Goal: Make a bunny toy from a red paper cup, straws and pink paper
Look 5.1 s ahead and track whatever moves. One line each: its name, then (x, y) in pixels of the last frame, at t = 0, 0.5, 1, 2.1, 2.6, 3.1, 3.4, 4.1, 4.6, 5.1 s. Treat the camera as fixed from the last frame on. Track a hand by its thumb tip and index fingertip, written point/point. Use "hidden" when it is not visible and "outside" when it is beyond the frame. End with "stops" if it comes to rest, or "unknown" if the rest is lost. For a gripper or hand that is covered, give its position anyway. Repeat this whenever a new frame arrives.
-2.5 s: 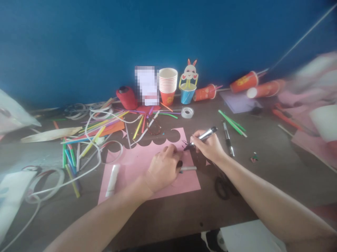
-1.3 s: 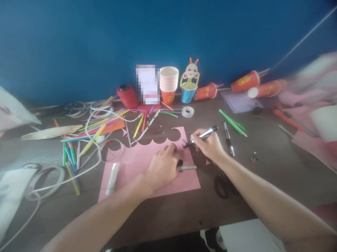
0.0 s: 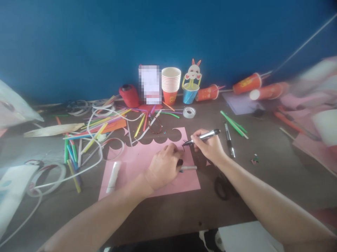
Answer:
black marker cap: (180, 162) (181, 163) (180, 163) (180, 163) (173, 149) (176, 137) stops
white glue stick: (113, 178) (113, 178) (113, 178) (113, 178) (113, 178) (116, 169) (117, 167) (119, 170) stops
left hand: (179, 160)/(183, 154) (179, 161)/(183, 155) (179, 161)/(183, 156) (179, 161)/(182, 156) (174, 150)/(178, 150) (179, 142)/(178, 143) (182, 144)/(179, 142) stops

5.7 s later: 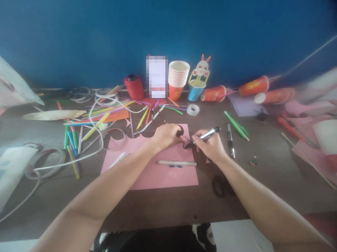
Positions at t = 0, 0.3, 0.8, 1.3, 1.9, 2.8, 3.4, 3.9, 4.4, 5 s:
black and silver marker: (203, 137) (203, 137) (203, 137) (205, 136) (204, 136) (204, 136) (204, 136) (204, 136) (213, 131) (218, 132)
white glue stick: (118, 160) (118, 160) (118, 160) (118, 159) (110, 160) (107, 159) stops
right hand: (193, 137)/(195, 142) (193, 137)/(194, 142) (193, 137)/(194, 142) (192, 137)/(194, 141) (192, 137)/(195, 142) (193, 136)/(194, 142) (194, 136)/(195, 141) (194, 135)/(195, 141) (206, 126)/(205, 132) (213, 129)/(208, 129)

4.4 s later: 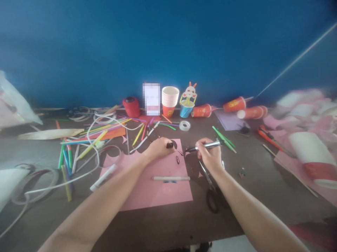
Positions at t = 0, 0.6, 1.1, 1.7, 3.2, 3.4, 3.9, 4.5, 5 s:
black and silver marker: (203, 146) (204, 148) (195, 152) (213, 138) (201, 130) stops
black marker cap: (170, 146) (175, 149) (178, 153) hidden hidden hidden hidden hidden hidden
white marker pen: (171, 178) (171, 178) (171, 178) (171, 178) (178, 167) (188, 158) (183, 137) (176, 131) (182, 133)
left hand: (173, 149)/(173, 152) (178, 151)/(180, 154) (180, 157)/(183, 156) (175, 138)/(175, 113) (181, 158)/(180, 152) (183, 174)/(183, 160) (183, 144)/(182, 149) (182, 141)/(177, 146) (185, 141)/(182, 147)
right hand: (197, 142)/(196, 148) (201, 145)/(197, 146) (186, 153)/(183, 151) (208, 138)/(205, 129) (187, 171)/(185, 171) (190, 163)/(189, 161) (221, 137)/(218, 137) (211, 124)/(200, 125) (223, 144)/(219, 145)

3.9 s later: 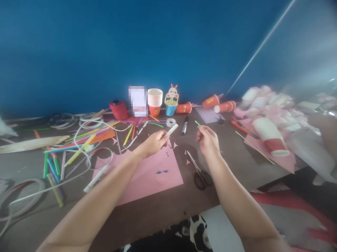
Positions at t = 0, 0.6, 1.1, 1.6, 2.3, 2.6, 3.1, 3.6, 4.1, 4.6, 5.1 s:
white marker pen: (171, 131) (164, 127) (169, 128) (167, 131) (164, 132) (162, 131) (163, 132) (169, 135) (163, 137) (164, 136) (183, 130)
left hand: (170, 135)/(170, 141) (169, 134)/(165, 139) (172, 133)/(170, 139) (171, 135)/(166, 142) (166, 138)/(164, 140) (161, 139)/(162, 139) (162, 141)/(162, 140) (165, 141)/(166, 144) (163, 133)/(171, 137) (164, 132)/(173, 130) (165, 133)/(165, 141)
right hand: (200, 126)/(199, 127) (190, 115)/(182, 118) (202, 132)/(200, 133) (190, 150)/(184, 149) (180, 147)/(174, 144) (167, 147)/(160, 143) (171, 147)/(167, 146) (166, 134)/(164, 134) (174, 132)/(174, 124) (167, 142)/(159, 134) (182, 128)/(178, 129)

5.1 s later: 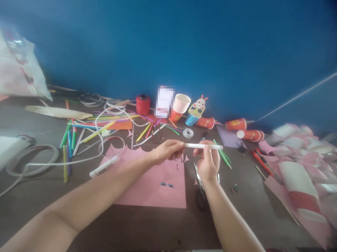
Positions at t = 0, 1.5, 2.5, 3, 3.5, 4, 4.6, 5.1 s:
white marker pen: (203, 146) (193, 149) stops
left hand: (185, 144)/(182, 153) (179, 166)/(180, 166) (174, 176)/(174, 168) (174, 176)/(176, 166) (171, 172)/(176, 166) (174, 176)/(176, 167) (175, 178)/(176, 166) (173, 174)/(177, 167)
right hand: (205, 145)/(200, 144) (189, 144)/(187, 151) (187, 146)/(186, 153) (187, 147)/(184, 152) stops

